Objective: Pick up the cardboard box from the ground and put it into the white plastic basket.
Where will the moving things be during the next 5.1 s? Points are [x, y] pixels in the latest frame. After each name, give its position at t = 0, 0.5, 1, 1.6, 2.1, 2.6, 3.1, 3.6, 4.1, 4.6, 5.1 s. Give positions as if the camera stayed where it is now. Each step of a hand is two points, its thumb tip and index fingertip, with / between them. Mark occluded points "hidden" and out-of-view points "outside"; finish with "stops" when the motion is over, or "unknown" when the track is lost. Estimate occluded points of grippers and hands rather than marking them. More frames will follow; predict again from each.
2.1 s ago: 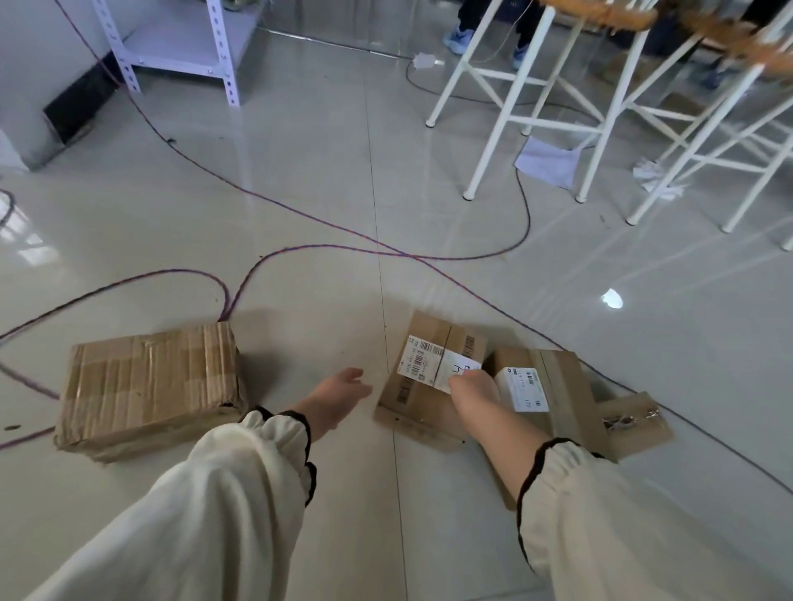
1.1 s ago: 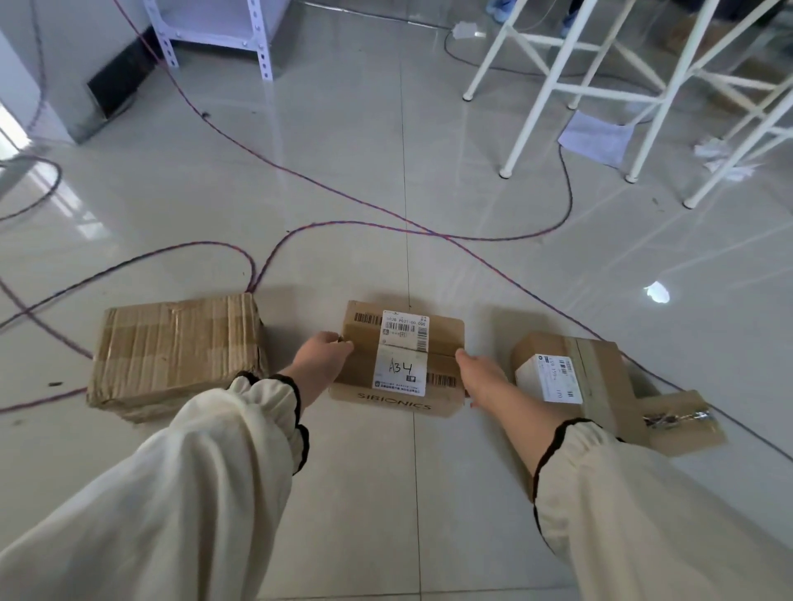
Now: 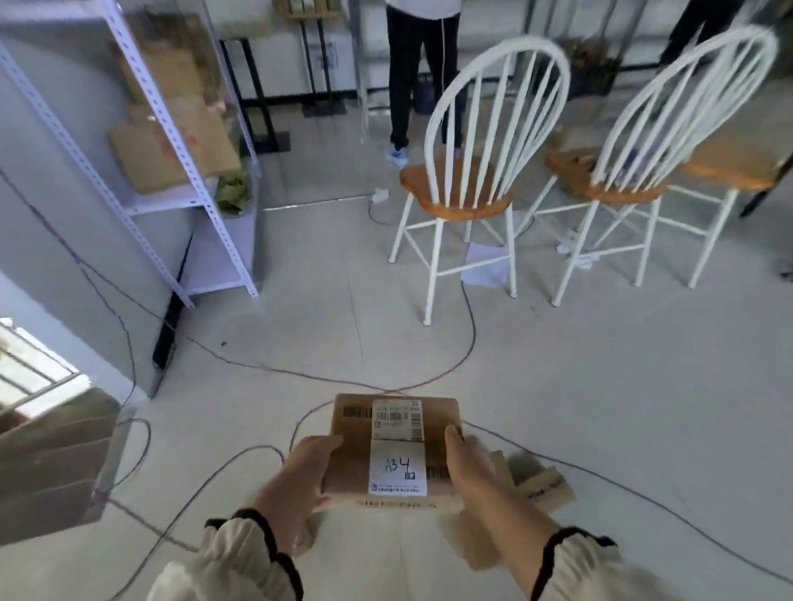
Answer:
flat SIBIONICS cardboard box marked 134: [395, 451] [614, 311] hidden hidden hidden hidden hidden hidden hidden hidden hidden
left hand: [338, 441]/[339, 449] [478, 226]/[478, 252] unknown
right hand: [452, 425]/[447, 444] outside/[771, 335] unknown

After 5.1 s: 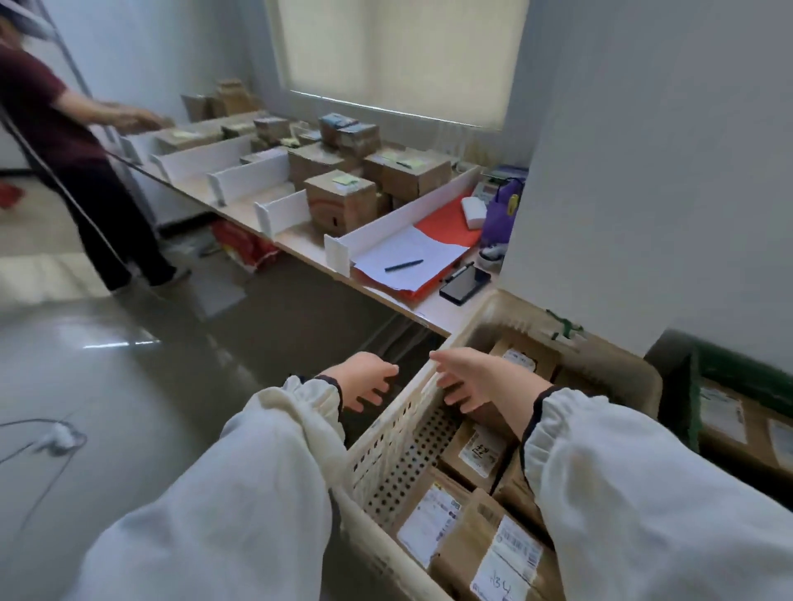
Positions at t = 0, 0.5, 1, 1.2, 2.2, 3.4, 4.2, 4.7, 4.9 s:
left hand: [397, 366]/[391, 373] [47, 551]/[55, 555] unknown
right hand: [426, 355]/[436, 374] [109, 492]/[138, 502] unknown

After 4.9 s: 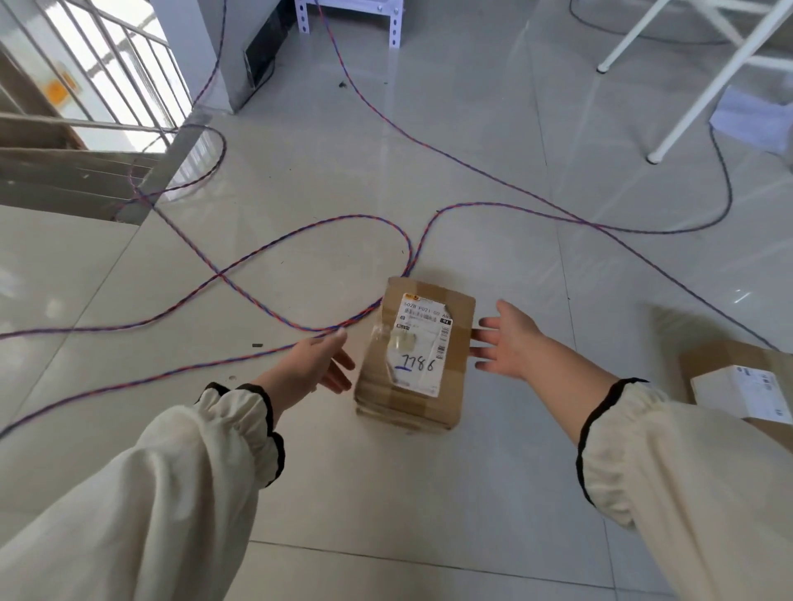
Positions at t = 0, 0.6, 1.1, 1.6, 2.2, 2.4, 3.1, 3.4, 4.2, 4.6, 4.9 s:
taped ribbed cardboard box marked 7786: [416, 354] [416, 358] [447, 254] hidden hidden hidden hidden hidden hidden hidden hidden
left hand: [342, 330]/[351, 366] [368, 331]/[380, 342] [377, 183]/[396, 228] unknown
right hand: [493, 307]/[473, 328] [459, 317]/[434, 345] [533, 215]/[496, 245] unknown

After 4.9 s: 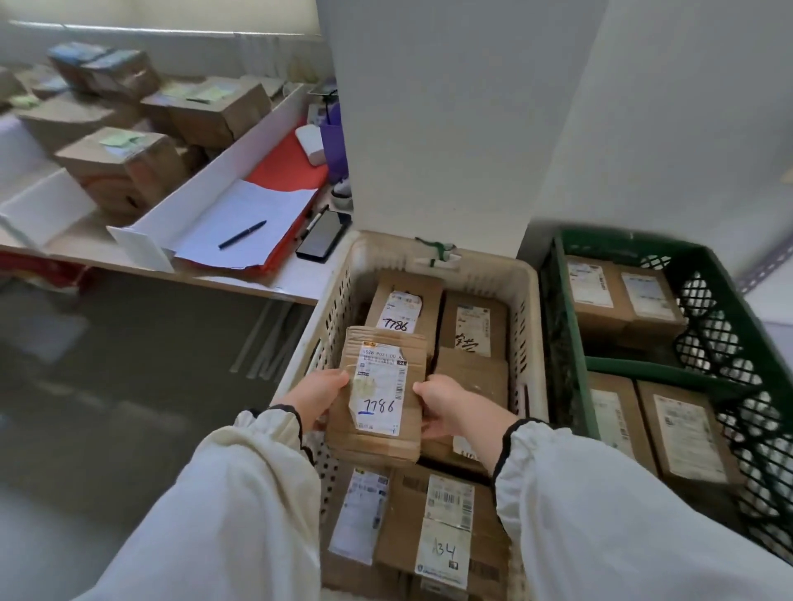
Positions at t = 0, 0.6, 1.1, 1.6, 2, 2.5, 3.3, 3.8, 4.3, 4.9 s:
taped ribbed cardboard box marked 7786: [378, 394] [369, 390] [370, 387] [390, 403] [395, 409] [393, 409] [385, 453] hidden hidden hidden
left hand: [347, 372]/[353, 379] [344, 384]/[342, 374] [350, 372]/[346, 362] [369, 393]/[366, 381] [371, 404]/[367, 394] [370, 400]/[353, 386] [220, 490]/[231, 452] unknown
right hand: [417, 391]/[410, 395] [390, 382]/[395, 384] [403, 382]/[409, 386] [420, 405]/[428, 405] [418, 406]/[423, 402] [420, 400]/[425, 397] [299, 400]/[297, 391] unknown

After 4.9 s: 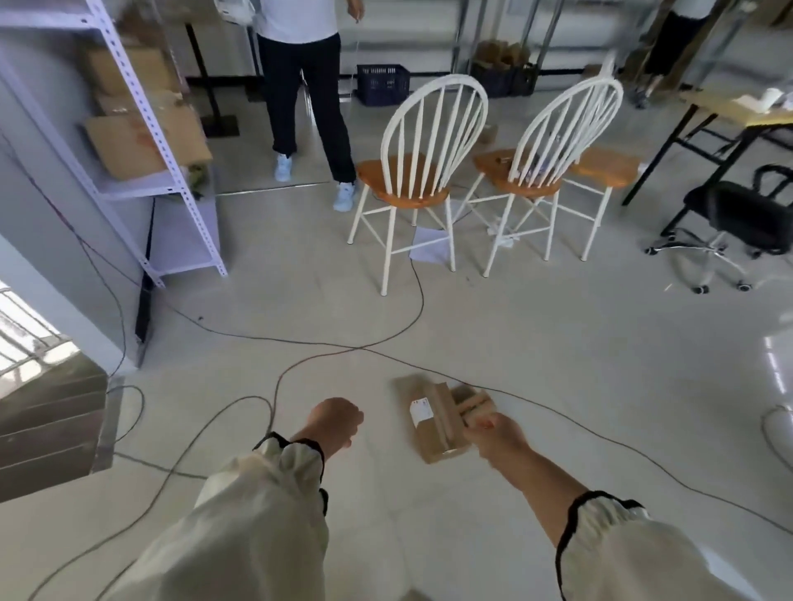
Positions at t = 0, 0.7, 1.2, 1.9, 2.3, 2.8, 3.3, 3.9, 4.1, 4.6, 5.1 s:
long cardboard box with white label: [437, 421] [436, 423] [430, 427] [427, 427] [425, 435] [460, 353] [504, 203] outside outside hidden hidden
left hand: [354, 411]/[359, 416] [426, 437]/[426, 437] [421, 451]/[427, 456] [392, 443]/[393, 431] [397, 433]/[396, 419] [420, 342]/[422, 325] [424, 154]/[419, 173] [659, 227]/[675, 220] outside unknown
right hand: [465, 425]/[469, 427] [452, 444]/[461, 441] [450, 438]/[463, 429] [454, 441]/[456, 445] [462, 446]/[460, 444] [511, 373]/[513, 362] [604, 208]/[598, 232] outside unknown

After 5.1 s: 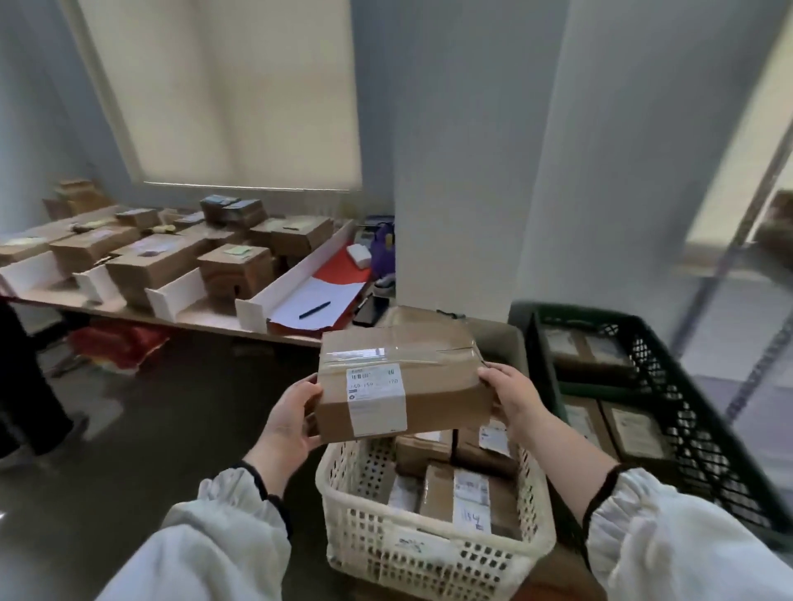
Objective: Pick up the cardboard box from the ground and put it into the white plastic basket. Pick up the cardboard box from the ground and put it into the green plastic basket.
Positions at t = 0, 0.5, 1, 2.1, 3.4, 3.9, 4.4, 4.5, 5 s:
long cardboard box with white label: [403, 379] [465, 355] [444, 464] [470, 517] [439, 492] hidden hidden hidden hidden
left hand: [319, 387]/[325, 375] [405, 350]/[408, 344] [407, 440]/[393, 431] [426, 477]/[417, 470] [184, 510]/[145, 534] unknown
right hand: [478, 367]/[476, 363] [534, 360]/[531, 358] [495, 455]/[503, 452] [510, 480]/[511, 487] [228, 456]/[255, 445] unknown

